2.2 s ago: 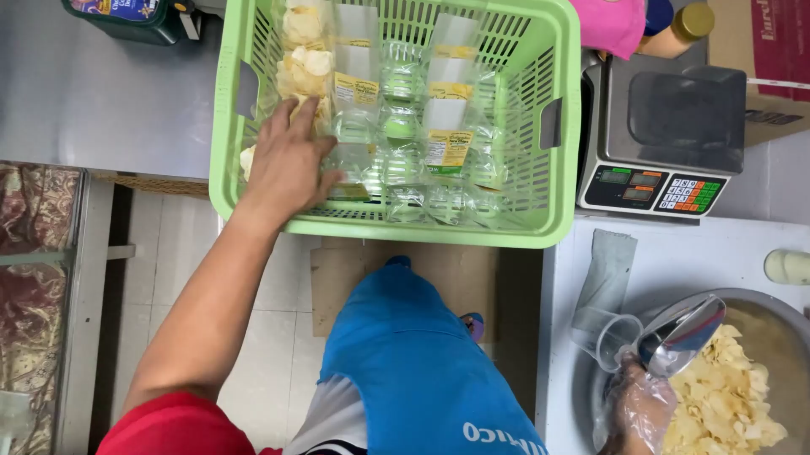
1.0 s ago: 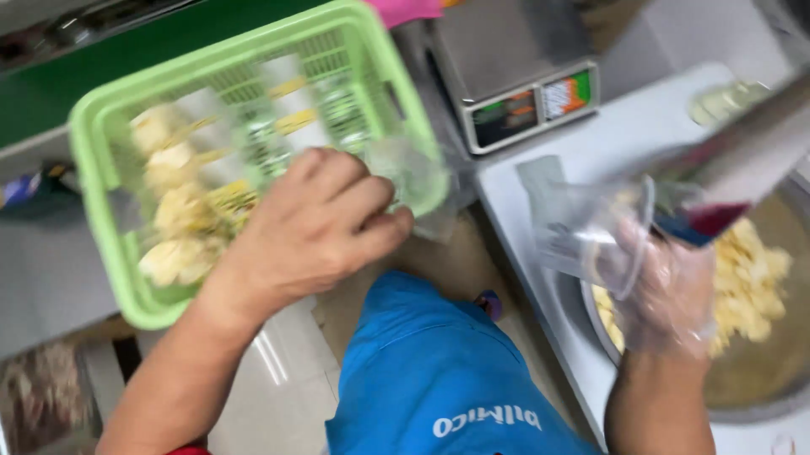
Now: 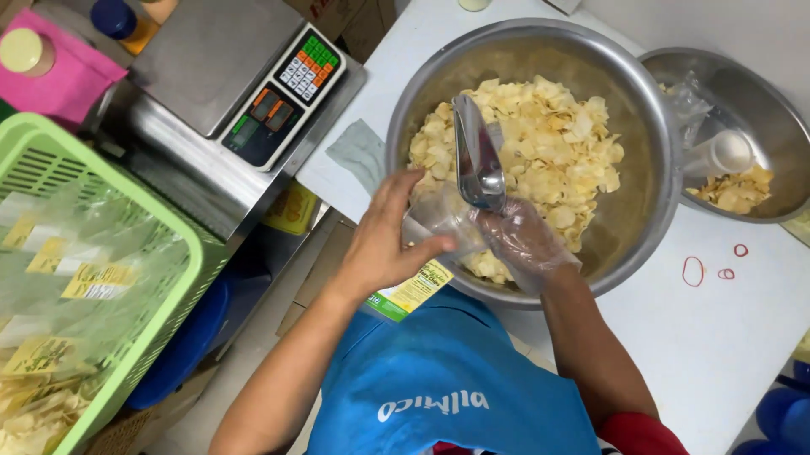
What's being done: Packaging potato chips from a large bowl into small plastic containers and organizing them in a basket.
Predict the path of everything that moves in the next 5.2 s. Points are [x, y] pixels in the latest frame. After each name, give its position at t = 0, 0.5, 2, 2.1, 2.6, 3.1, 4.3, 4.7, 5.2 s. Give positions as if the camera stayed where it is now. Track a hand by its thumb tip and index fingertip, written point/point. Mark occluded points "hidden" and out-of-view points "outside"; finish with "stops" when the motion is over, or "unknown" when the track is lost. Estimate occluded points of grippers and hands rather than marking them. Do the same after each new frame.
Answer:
metal scoop: [478, 152] [521, 155] [545, 219] [533, 221] [534, 207] [565, 135] hidden [536, 195] [563, 120]
clear plastic funnel cup: [445, 221] [444, 202] [399, 146] [401, 149] [433, 137] [503, 156] [414, 125] [448, 131] [503, 141]
clear pouch with yellow label: [415, 272] [426, 242] [408, 192] [411, 195] [409, 157] [479, 171] [402, 157] [422, 156] [475, 162]
left hand: [461, 246]/[425, 174] [456, 246]/[432, 161] [417, 181]/[374, 109] [419, 184]/[376, 111] [437, 180]/[403, 88] [496, 193]/[487, 106] [426, 169]/[366, 86] [451, 174]/[406, 86] [495, 186]/[474, 102]
right hand: [479, 221]/[475, 223] [529, 193]/[520, 181] [565, 215]/[549, 209] [532, 229]/[524, 224] [564, 214]/[565, 204] [624, 169]/[632, 134] [528, 207]/[529, 215] [558, 207]/[545, 196] [609, 106]/[627, 161]

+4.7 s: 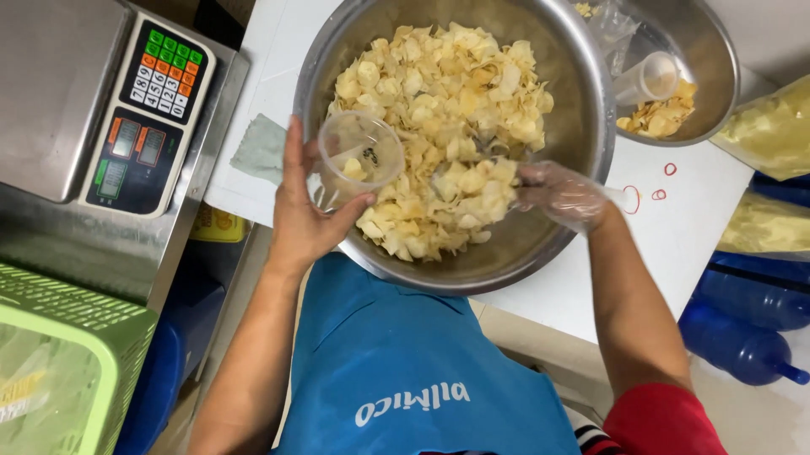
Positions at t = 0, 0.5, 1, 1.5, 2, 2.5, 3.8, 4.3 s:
metal scoop: [475, 187] [490, 117] [527, 176] [467, 214] [479, 193] [502, 142] [344, 38] [330, 64]
clear plastic funnel cup: [359, 153] [427, 147] [399, 143] [379, 150] [373, 158] [447, 173] [310, 132] [294, 139]
clear pouch with yellow label: [337, 190] [400, 175] [364, 177] [349, 185] [346, 193] [415, 188] [273, 149] [271, 146]
left hand: [376, 197]/[291, 115] [429, 196]/[382, 109] [406, 189]/[336, 103] [391, 194]/[311, 112] [384, 201]/[303, 123] [449, 204]/[391, 123] [307, 183]/[230, 64] [289, 189]/[232, 78]
right hand: [500, 198]/[484, 186] [538, 100]/[565, 155] [553, 154]/[552, 179] [470, 227]/[468, 215] [523, 203]/[510, 171] [564, 144]/[577, 104] [347, 140]/[344, 134] [329, 144]/[329, 142]

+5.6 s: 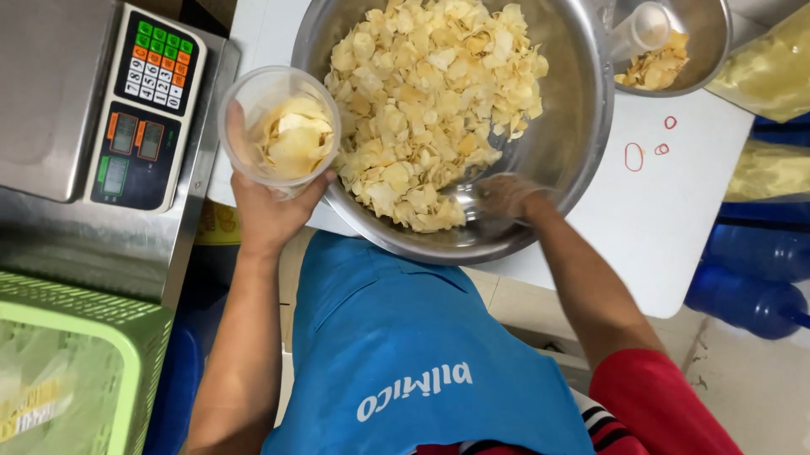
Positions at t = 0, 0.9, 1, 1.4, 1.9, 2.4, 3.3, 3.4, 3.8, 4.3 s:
metal scoop: [463, 202] [531, 129] [521, 121] outside [386, 2] outside [531, 87] [532, 83] [517, 88] [519, 96]
clear plastic funnel cup: [278, 126] [393, 121] [421, 128] [413, 105] [362, 134] [335, 88] [451, 138] [448, 135] [433, 138] [435, 143]
clear pouch with yellow label: [283, 171] [353, 141] [373, 142] [370, 131] [340, 139] [307, 125] outside outside outside outside
left hand: [338, 173]/[233, 103] [376, 174]/[319, 78] [375, 180]/[347, 78] [392, 168]/[345, 63] [357, 168]/[328, 63] [317, 165]/[259, 68] outside outside outside outside
right hand: [471, 213]/[474, 203] [580, 148]/[557, 119] [576, 128]/[569, 71] [555, 53]/[565, 36] [366, 104]/[388, 85] [389, 84]/[393, 101] [482, 143]/[490, 145] [480, 138]/[486, 138] [464, 144]/[472, 136] [465, 150]/[475, 138]

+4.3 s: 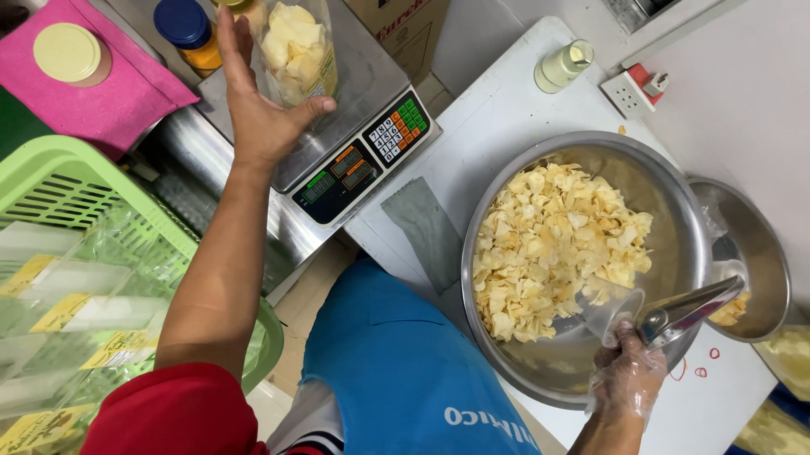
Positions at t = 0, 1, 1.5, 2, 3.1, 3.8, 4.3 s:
metal scoop: [690, 312] [667, 434] [729, 409] [601, 330] [616, 351] [659, 307] [621, 331]
clear plastic funnel cup: [613, 312] [637, 413] outside stops
clear pouch with yellow label: [297, 53] [466, 148] [509, 225] [497, 253] [519, 267] [552, 262] [497, 204]
left hand: [333, 104]/[222, 13] [479, 196]/[427, 113] [518, 265]/[484, 189] [508, 289]/[485, 227] [512, 290]/[513, 233] [534, 286]/[544, 225] [493, 239]/[479, 175]
right hand: [617, 322]/[631, 318] [600, 437]/[616, 428] [681, 400]/[700, 407] [629, 340]/[630, 344] [644, 370]/[634, 355] [701, 334]/[699, 306] [647, 360]/[632, 353]

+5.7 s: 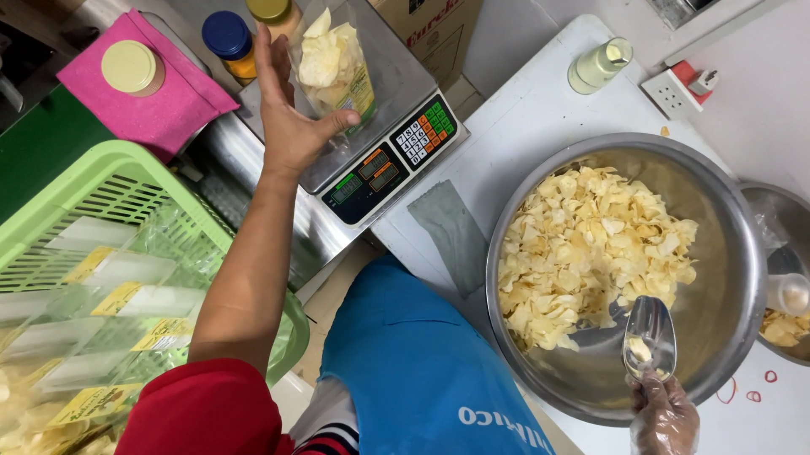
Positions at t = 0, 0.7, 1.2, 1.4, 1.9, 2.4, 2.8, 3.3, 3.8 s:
metal scoop: [649, 339] [637, 342] [592, 257] [596, 257] [607, 269] [723, 333] [693, 357] [649, 336] [481, 327]
clear pouch with yellow label: [332, 70] [425, 132] [687, 393] [706, 426] [737, 402] [615, 343] [593, 343] [345, 436] outside
left hand: [357, 116]/[259, 27] [453, 172]/[398, 112] [682, 453]/[690, 346] outside/[730, 368] outside/[757, 342] [617, 381]/[607, 284] [598, 383]/[590, 295] outside/[305, 407] outside
right hand: [646, 371]/[646, 363] [643, 369]/[637, 389] [618, 313]/[605, 301] [615, 305]/[602, 291] [632, 319]/[624, 318] [727, 374]/[728, 373] [740, 398]/[789, 376] [660, 372]/[659, 358] [501, 365]/[503, 356]

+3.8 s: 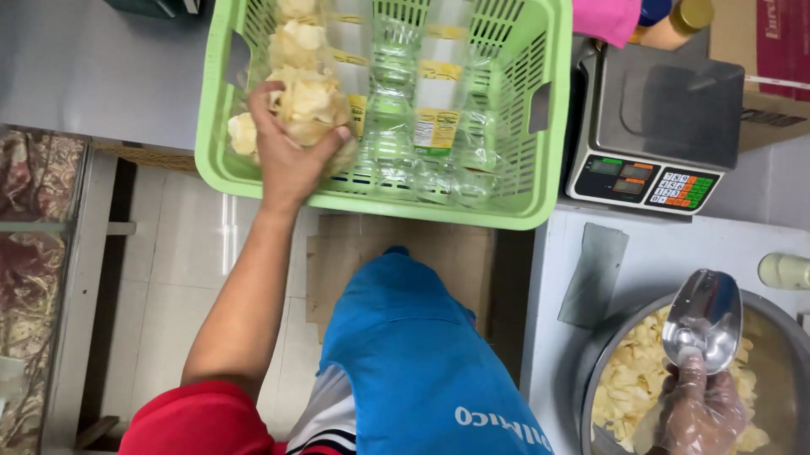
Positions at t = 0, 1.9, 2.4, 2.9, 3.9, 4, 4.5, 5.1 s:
metal scoop: [702, 320] [713, 385] outside outside outside outside outside outside
clear pouch with yellow label: [310, 111] [340, 158] hidden hidden hidden hidden hidden hidden
clear pouch with yellow label: [352, 111] [292, 1] [510, 225] [706, 426] outside [656, 442] [698, 362] [709, 355]
left hand: [347, 130]/[283, 87] outside unknown
right hand: [696, 356]/[690, 354] [692, 410]/[667, 416] outside outside outside outside outside [637, 416]/[627, 412]

